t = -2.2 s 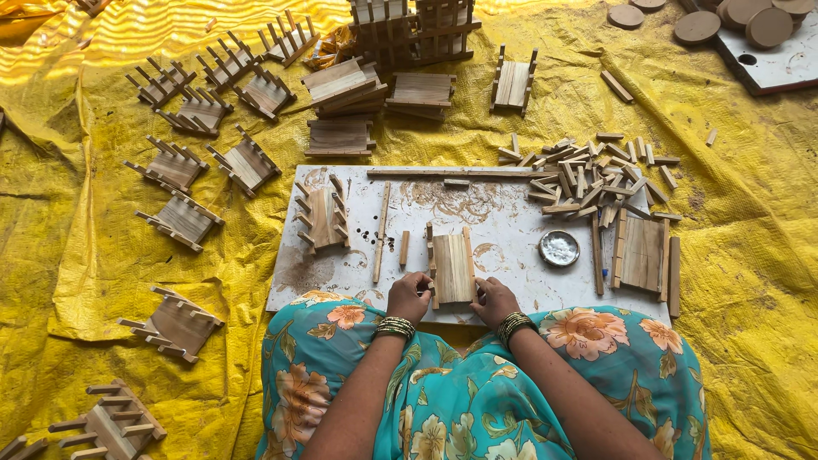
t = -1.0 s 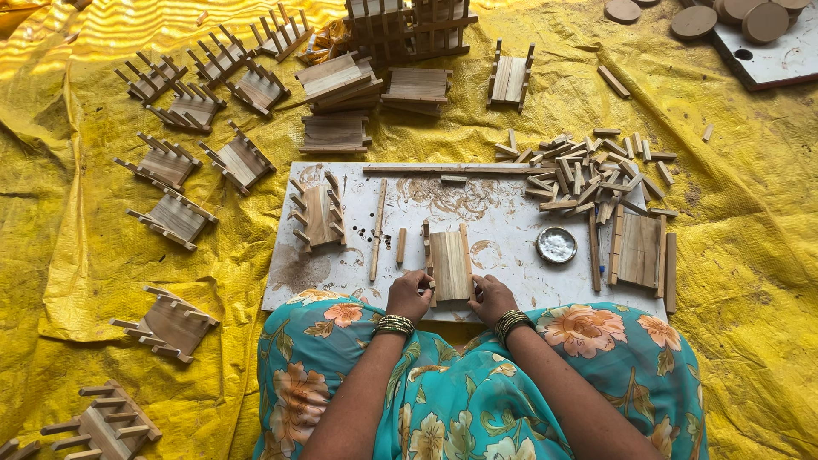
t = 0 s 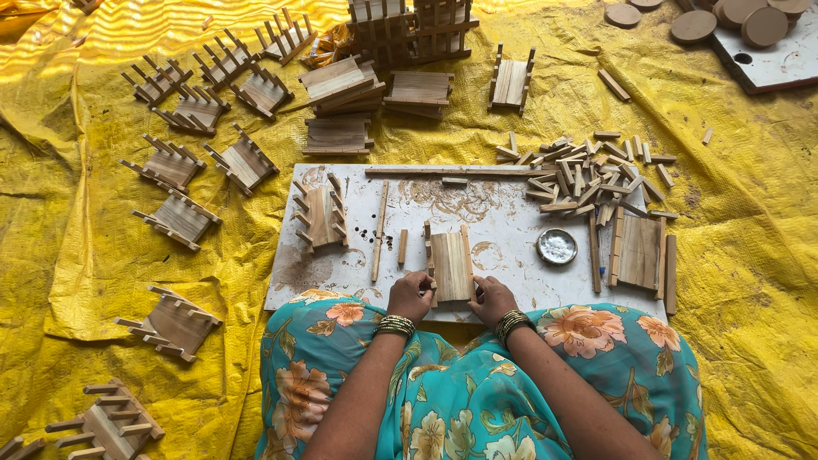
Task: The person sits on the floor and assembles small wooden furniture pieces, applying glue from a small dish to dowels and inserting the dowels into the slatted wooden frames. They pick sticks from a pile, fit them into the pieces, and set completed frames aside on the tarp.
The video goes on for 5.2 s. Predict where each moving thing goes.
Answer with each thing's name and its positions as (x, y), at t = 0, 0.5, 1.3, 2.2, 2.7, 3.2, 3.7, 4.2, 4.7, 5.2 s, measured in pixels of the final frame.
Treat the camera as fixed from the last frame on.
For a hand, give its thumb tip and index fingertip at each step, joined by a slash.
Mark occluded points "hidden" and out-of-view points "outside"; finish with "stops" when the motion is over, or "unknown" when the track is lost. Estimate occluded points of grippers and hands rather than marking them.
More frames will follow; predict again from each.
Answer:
short wooden dowel: hidden hidden hidden hidden hidden hidden hidden hidden (587, 246) (570, 245)
left hand: (430, 291)/(431, 282) (431, 290)/(430, 280) (391, 266)/(391, 263) (380, 244)/(393, 244) (390, 244)/(397, 240) (392, 247)/(399, 244) (383, 265)/(389, 263) (379, 271)/(387, 271) (384, 261)/(391, 260) (384, 261)/(392, 260)
right hand: (470, 304)/(473, 276) (470, 303)/(473, 275) (476, 289)/(479, 267) (502, 292)/(508, 269) (510, 293)/(514, 269) (513, 283)/(514, 262) (558, 213)/(562, 200) (528, 208)/(531, 205) (598, 246)/(604, 236) (565, 241)/(574, 238)

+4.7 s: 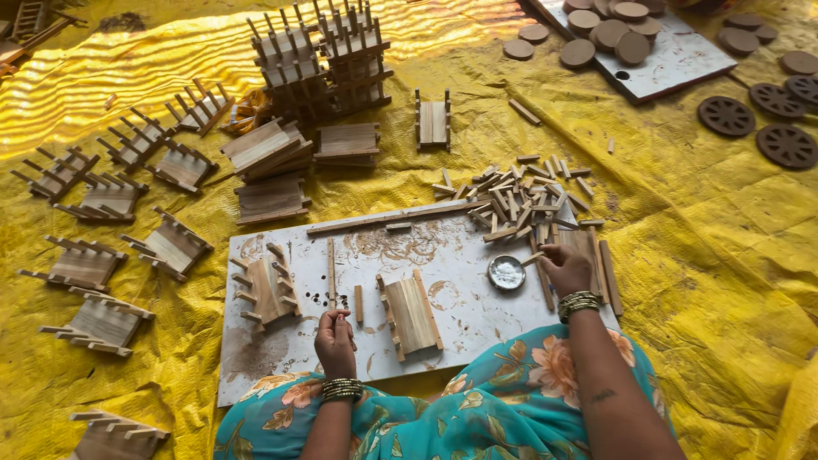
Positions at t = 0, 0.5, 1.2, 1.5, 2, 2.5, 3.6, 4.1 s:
short wooden dowel: (532, 259) (517, 261) (517, 264) (524, 260) (523, 259) (531, 255) (510, 268) (508, 267)
left hand: (341, 316)/(349, 313) (342, 316)/(350, 314) (345, 318)/(353, 316) (346, 318)/(354, 317) (347, 320)/(355, 319) (348, 325)/(356, 323) (354, 330)/(362, 330) (355, 329)/(363, 328)
right hand: (541, 258)/(544, 247) (511, 259)/(519, 253) (513, 261)/(523, 259) (517, 258)/(522, 252) (524, 261)/(520, 250) (543, 254)/(538, 245) (517, 269)/(510, 262) (510, 269)/(507, 260)

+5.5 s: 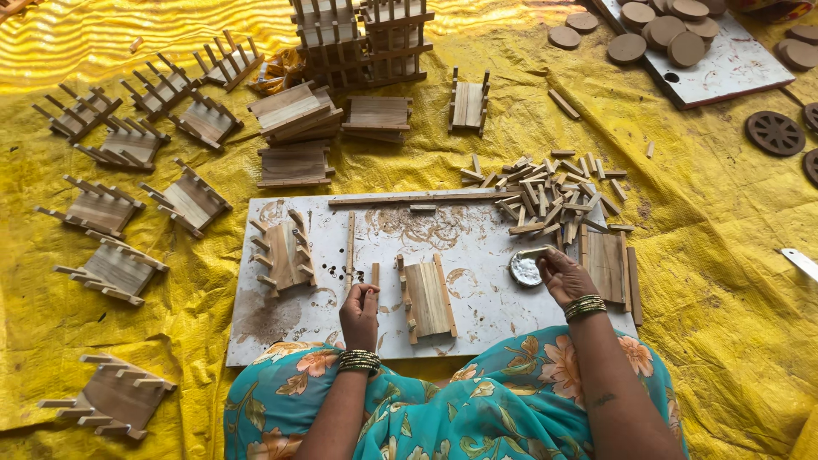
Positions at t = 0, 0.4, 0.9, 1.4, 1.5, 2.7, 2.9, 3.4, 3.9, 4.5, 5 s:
short wooden dowel: (532, 253) (460, 249) (442, 260) (440, 264) stops
right hand: (550, 247)/(545, 246) (466, 252)/(464, 241) (452, 262)/(444, 251) (448, 267)/(439, 256) (447, 268)/(439, 257) (445, 269)/(438, 260) (444, 269)/(437, 260) (443, 269)/(437, 261) (445, 272)/(439, 253) (507, 232)/(505, 222) (526, 216)/(529, 204)

